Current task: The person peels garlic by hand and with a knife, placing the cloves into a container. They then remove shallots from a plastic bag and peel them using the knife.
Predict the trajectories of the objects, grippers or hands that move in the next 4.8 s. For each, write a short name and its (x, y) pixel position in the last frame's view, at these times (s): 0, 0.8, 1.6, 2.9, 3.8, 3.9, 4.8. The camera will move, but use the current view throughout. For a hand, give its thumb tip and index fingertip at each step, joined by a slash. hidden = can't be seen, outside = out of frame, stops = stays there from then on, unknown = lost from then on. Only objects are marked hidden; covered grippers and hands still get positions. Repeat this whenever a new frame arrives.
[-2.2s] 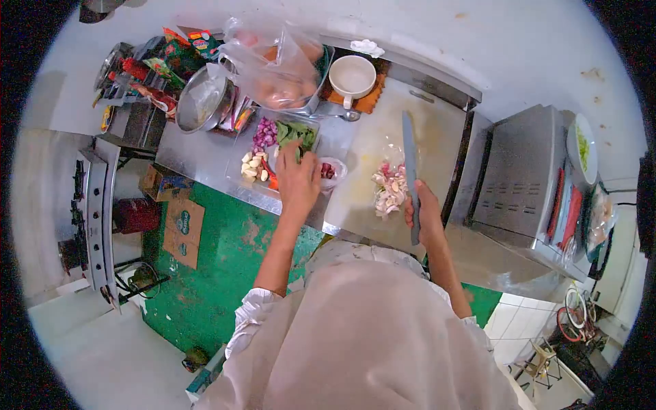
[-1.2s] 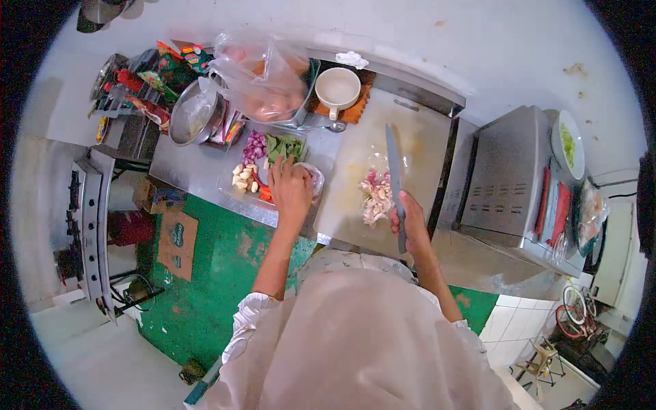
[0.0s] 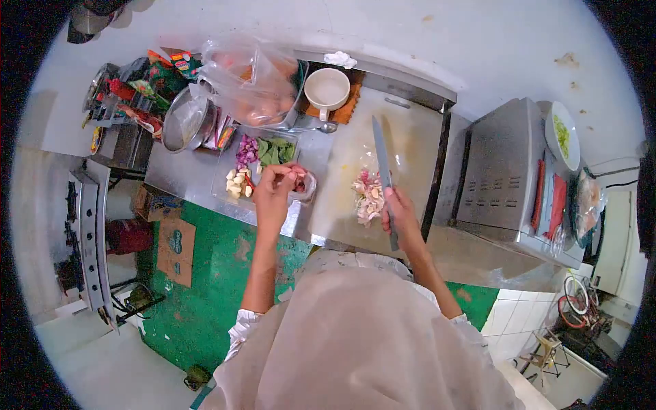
long gray kitchen knife: (384, 178) (395, 169) (386, 162) (396, 145) (412, 158) (401, 168) (368, 185)
purple shallot: (291, 173) (368, 184) (369, 184) (365, 180) (367, 180) (365, 181) (365, 186)
small purple shallot: hidden (376, 187) (378, 184) hidden (407, 152) stops
left hand: (295, 171)/(293, 171) (375, 182)/(373, 174) (369, 183)/(372, 177) (360, 185)/(363, 180) stops
right hand: (388, 187)/(380, 184) (380, 186)/(387, 172) (375, 193)/(394, 155) (387, 160)/(401, 139) (407, 162)/(419, 150) (400, 182)/(408, 167) (380, 208)/(380, 185)

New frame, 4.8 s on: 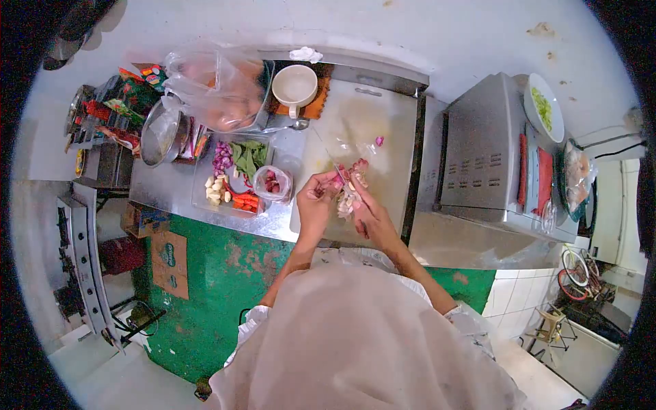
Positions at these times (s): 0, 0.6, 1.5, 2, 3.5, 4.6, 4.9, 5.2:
long gray kitchen knife: (341, 178) (342, 174) (356, 179) (365, 175) (355, 171) (332, 176) (332, 177) (344, 172)
right hand: (355, 200)/(354, 176) (352, 193)/(349, 176) (369, 184)/(356, 195) (376, 173)/(362, 183) (363, 179)/(354, 188) (346, 195)/(347, 167) (345, 197)/(345, 170) (350, 189)/(349, 170)

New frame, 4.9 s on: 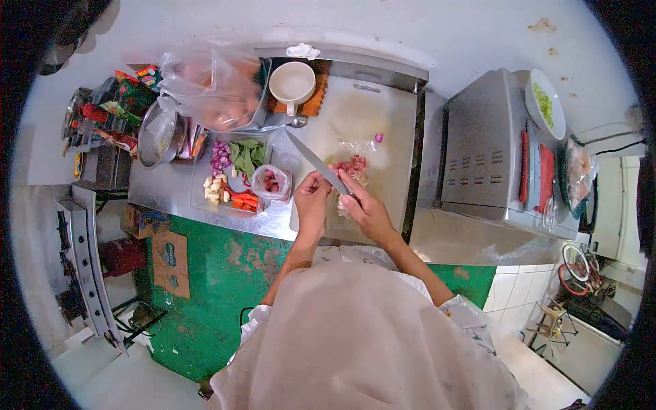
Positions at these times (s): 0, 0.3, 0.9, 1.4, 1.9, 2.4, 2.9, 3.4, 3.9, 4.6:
long gray kitchen knife: (331, 176) (343, 170) (330, 176) (354, 172) (344, 172) (348, 169) (357, 166) (362, 165) (358, 168) (331, 176)
left hand: (328, 174)/(330, 166) (330, 175)/(331, 165) (327, 176)/(330, 167) (332, 175)/(332, 163) (331, 176)/(328, 159) (336, 173)/(325, 162) (333, 173)/(329, 160) (318, 170)/(319, 159) (315, 170)/(318, 163) (321, 174)/(327, 170)
right hand: (344, 196)/(344, 169) (350, 188)/(348, 169) (345, 194)/(343, 167) (364, 180)/(345, 185) (354, 187)/(348, 171) (356, 185)/(347, 174) (365, 176)/(351, 179) (369, 176)/(355, 179) (369, 169)/(354, 177) (345, 194)/(350, 164)

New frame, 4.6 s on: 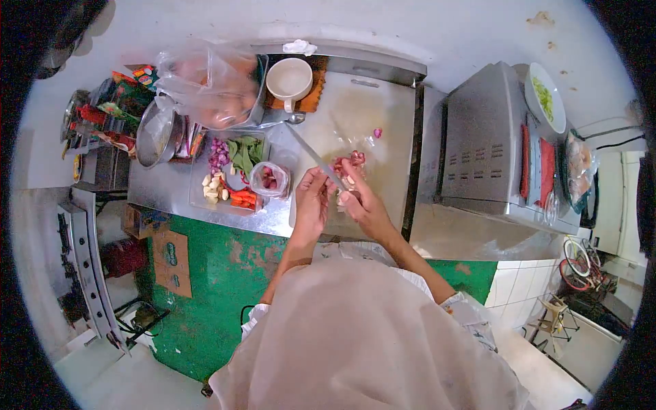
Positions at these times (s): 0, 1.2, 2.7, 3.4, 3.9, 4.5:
long gray kitchen knife: (329, 172) (326, 170) (348, 161) (335, 165) (337, 166) (344, 165)
left hand: (319, 169)/(326, 165) (321, 169)/(324, 167) (323, 166)/(328, 161) (328, 169)/(328, 160) (331, 171)/(331, 164) (337, 169)/(336, 161)
right hand: (344, 190)/(348, 159) (339, 189)/(340, 165) (353, 179)/(346, 167) (344, 189)/(345, 165) (344, 185)/(344, 164) (353, 178)/(344, 167)

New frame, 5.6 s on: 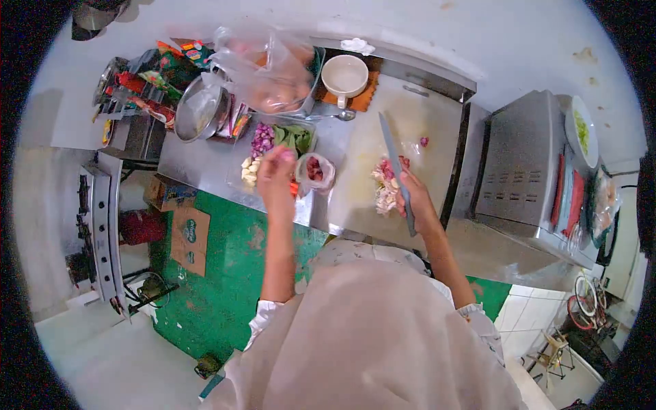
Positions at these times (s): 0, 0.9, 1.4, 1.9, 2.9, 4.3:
long gray kitchen knife: (397, 171) (407, 177) (442, 186) (464, 199) (393, 179) (407, 185)
small purple shallot: (423, 141) (423, 141) (423, 141) (414, 153) (388, 184) (386, 180)
left hand: (289, 154)/(284, 146) (315, 171)/(308, 161) (375, 153)/(382, 141) (425, 138)/(428, 133) (391, 180)/(393, 170) (378, 174)/(384, 170)
right hand: (401, 170)/(392, 165) (414, 181)/(407, 190) (446, 190)/(436, 193) (467, 210)/(462, 201) (402, 207)/(413, 177) (421, 192)/(401, 206)

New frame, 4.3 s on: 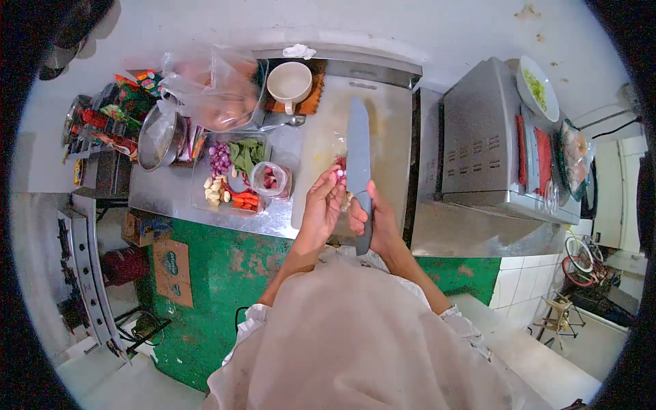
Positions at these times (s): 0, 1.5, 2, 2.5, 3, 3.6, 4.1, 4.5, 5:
long gray kitchen knife: (359, 174) (336, 167) (349, 167) (330, 170) (328, 169) (337, 168) (349, 167) (351, 169) (358, 167)
small purple shallot: (339, 174) (335, 172) (329, 169) (328, 175) (326, 176) (327, 169) (325, 167) (268, 159) (221, 160)
left hand: (329, 170)/(336, 165) (326, 172)/(329, 162) (322, 169)/(324, 160) (320, 169)/(323, 160) (323, 173)/(324, 165) (325, 169)/(327, 159) (317, 170)/(322, 156) (266, 157)/(261, 147) (232, 155)/(226, 148)
right hand: (374, 178)/(357, 197) (344, 189)/(346, 166) (354, 175)/(353, 162) (340, 192)/(345, 162) (337, 192)/(338, 166) (347, 181)/(339, 171) (356, 170)/(347, 170) (356, 176)/(349, 168) (361, 172)/(358, 167)

